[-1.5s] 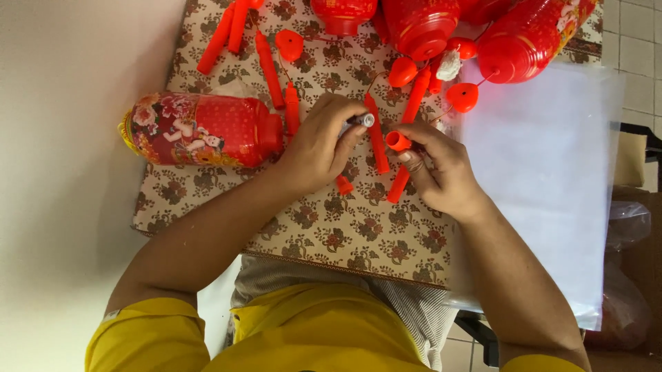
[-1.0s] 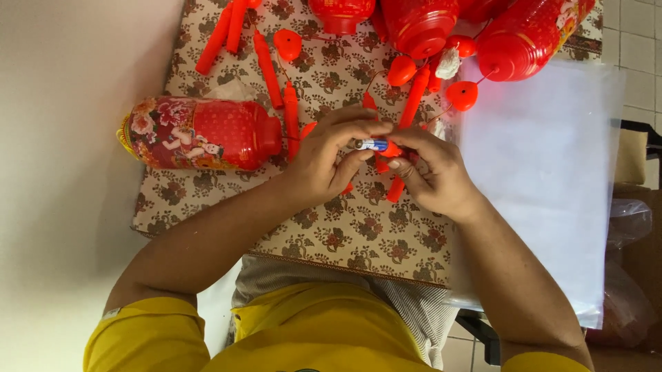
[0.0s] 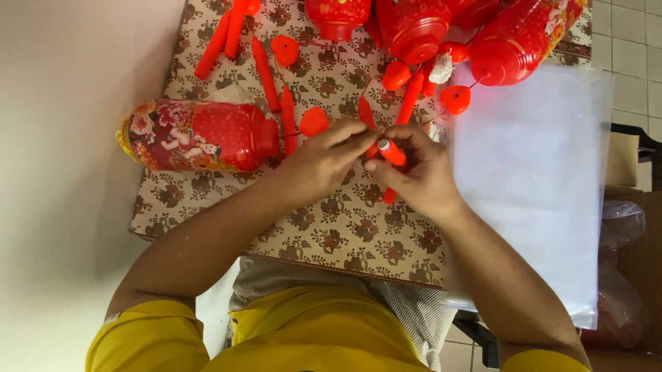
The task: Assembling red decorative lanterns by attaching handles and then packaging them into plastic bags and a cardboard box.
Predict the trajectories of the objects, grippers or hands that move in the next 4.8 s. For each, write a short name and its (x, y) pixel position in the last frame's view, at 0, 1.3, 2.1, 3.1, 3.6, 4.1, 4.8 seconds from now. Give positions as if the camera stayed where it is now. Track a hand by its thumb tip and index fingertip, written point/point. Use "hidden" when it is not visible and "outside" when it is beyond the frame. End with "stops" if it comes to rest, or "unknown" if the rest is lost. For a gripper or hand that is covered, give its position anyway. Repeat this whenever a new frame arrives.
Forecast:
red tubular lantern handle: (394, 155) (379, 150) (377, 165) (372, 149) (374, 151) (374, 152) (373, 157)
left hand: (353, 152)/(379, 139) (363, 137)/(370, 124) (367, 142)/(387, 129) (369, 142)/(377, 125) (371, 143)/(369, 129) (370, 147)/(379, 129) (368, 148)/(384, 133)
right hand: (374, 163)/(382, 139) (369, 154)/(377, 136) (378, 157)/(365, 167) (363, 162)/(366, 149) (366, 156)/(376, 144) (370, 160)/(376, 151) (374, 163)/(364, 170)

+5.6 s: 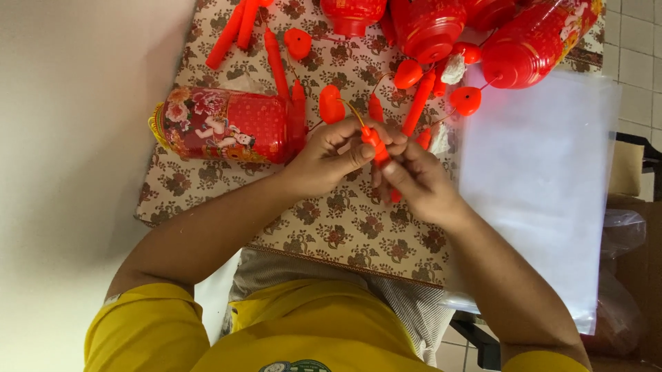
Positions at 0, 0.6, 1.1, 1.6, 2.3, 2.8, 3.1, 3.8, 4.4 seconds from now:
red printed plastic lantern: (228, 125) (228, 125) (228, 125) (228, 125) (321, 141) (367, 142) (372, 144) stops
red tubular lantern handle: (382, 155) (383, 156) (390, 167) (402, 148) (453, 136) (444, 139) (438, 144) (435, 148) (432, 163)
red handle cap with wire: (369, 135) (368, 133) (371, 140) (395, 127) (458, 108) (455, 111) (449, 118) (447, 122) (452, 126)
left hand: (379, 148)/(397, 135) (382, 147)/(398, 130) (385, 150)/(404, 137) (366, 165)/(378, 154) (332, 196)/(320, 79) (345, 159)/(375, 101) (341, 167)/(382, 107) (354, 170)/(381, 104) (342, 165)/(367, 99)
right hand: (387, 165)/(377, 162) (380, 166)/(381, 155) (401, 154)/(373, 166) (412, 154)/(386, 146) (463, 147)/(430, 147) (464, 140)/(424, 144) (468, 149)/(416, 149) (462, 151)/(417, 149) (460, 152)/(421, 145)

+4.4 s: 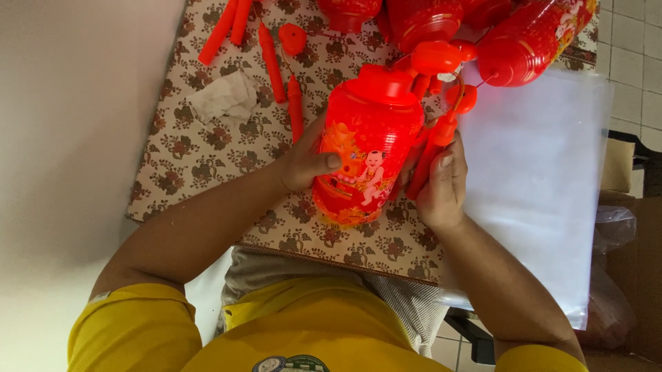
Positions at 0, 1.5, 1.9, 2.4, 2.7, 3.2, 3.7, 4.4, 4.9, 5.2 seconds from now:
red tubular lantern handle: (427, 163) (416, 146) (414, 144) stops
red handle cap with wire: (447, 126) (432, 100) (431, 99) (429, 102) (429, 103) (429, 103) (428, 106) stops
left hand: (337, 166)/(362, 98) (349, 163)/(365, 92) (348, 163)/(364, 94) (350, 164)/(365, 93) (349, 163)/(365, 95) (350, 162)/(365, 94) (353, 165)/(370, 89) stops
right hand: (455, 153)/(416, 145) (425, 155)/(413, 124) (426, 158)/(414, 128) (425, 157)/(413, 129) (424, 157)/(412, 129) (424, 157)/(413, 129) (425, 155)/(415, 131) (419, 154)/(413, 128) stops

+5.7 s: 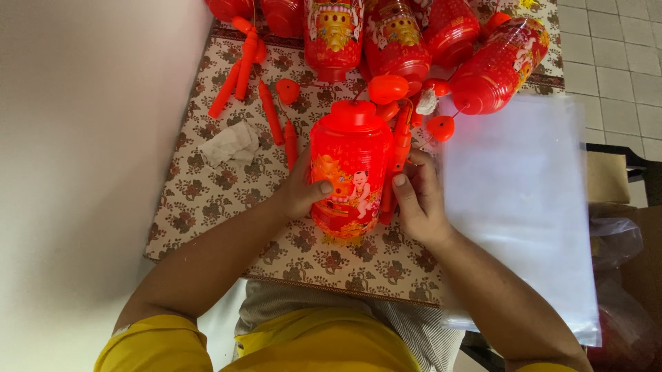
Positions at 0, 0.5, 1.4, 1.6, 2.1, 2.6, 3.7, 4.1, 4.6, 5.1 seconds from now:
red printed plastic lantern: (349, 172) (349, 171) (278, 185) (283, 187) (247, 197) stops
red tubular lantern handle: (395, 172) (395, 172) (404, 161) (387, 179) (395, 203) (389, 196) (392, 192) (392, 189) stops
red handle cap with wire: (403, 137) (403, 138) (396, 150) (369, 171) hidden hidden hidden hidden (367, 188) (373, 184)
left hand: (340, 195)/(352, 133) (343, 193)/(357, 131) (276, 227)/(289, 143) (282, 228)/(292, 141) (378, 211)/(381, 192) (364, 199)/(360, 187) (370, 196)/(361, 184) (369, 192)/(360, 182) (363, 188)/(356, 184) (366, 188)/(359, 180)
right hand: (404, 177)/(394, 152) (406, 175)/(396, 152) (411, 168)/(387, 171) (388, 185)/(382, 195) (387, 193)/(412, 220) (375, 201)/(367, 200) (379, 194)/(379, 188) (377, 197)/(378, 183) (376, 195)/(373, 183) (381, 194)/(377, 179)

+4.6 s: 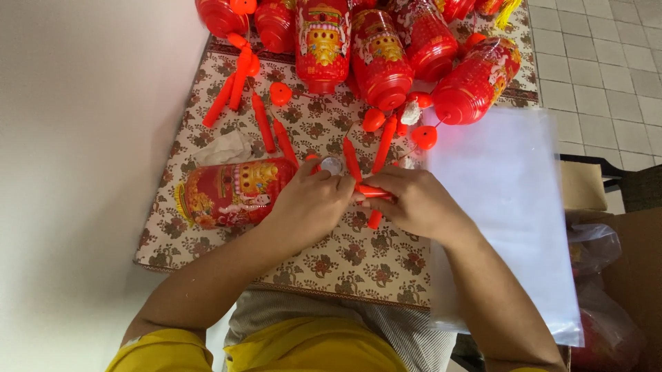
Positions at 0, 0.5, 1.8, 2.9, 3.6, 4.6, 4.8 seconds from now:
red tubular lantern handle: (375, 192) (375, 189) (409, 176) (397, 136) (345, 227) (388, 148) (389, 145)
red handle cap with wire: (355, 191) (360, 188) (350, 128) stops
blue and white battery: hidden hidden (358, 200) (413, 254) stops
left hand: (351, 192)/(344, 188) (353, 192)/(347, 184) (358, 181)/(369, 182) (301, 186)/(331, 154) (290, 169)/(300, 149) (341, 145)/(344, 131) (346, 137)/(354, 125)
right hand: (363, 197)/(360, 186) (368, 196)/(363, 182) (408, 182)/(412, 163) (408, 147)/(398, 123) (342, 233)/(337, 221) (381, 155)/(382, 138) (388, 149)/(387, 133)

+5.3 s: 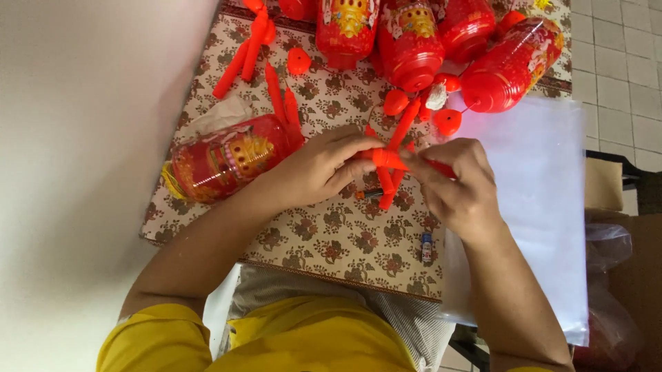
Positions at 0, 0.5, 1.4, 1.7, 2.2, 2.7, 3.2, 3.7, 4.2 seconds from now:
red tubular lantern handle: (419, 164) (400, 170) (388, 163) (392, 159) (396, 169) (391, 174) (402, 182) (405, 200) (381, 208)
red handle cap with wire: (376, 156) (370, 164) (349, 156) (357, 152) (371, 160) (373, 165) (391, 172) (391, 196) (359, 196)
left hand: (373, 162)/(384, 146) (370, 174)/(385, 156) (354, 162)/(367, 147) (357, 161)/(366, 148) (366, 174)/(370, 165) (362, 184)/(362, 176) (376, 183)/(372, 181) (382, 199)/(370, 197) (345, 197)/(356, 191)
right hand: (412, 165)/(402, 154) (408, 174)/(406, 162) (394, 173)/(395, 158) (405, 159)/(398, 150) (403, 168)/(403, 159) (395, 179)/(394, 165) (398, 189)/(396, 169) (411, 179)/(418, 213) (441, 200)/(466, 170)

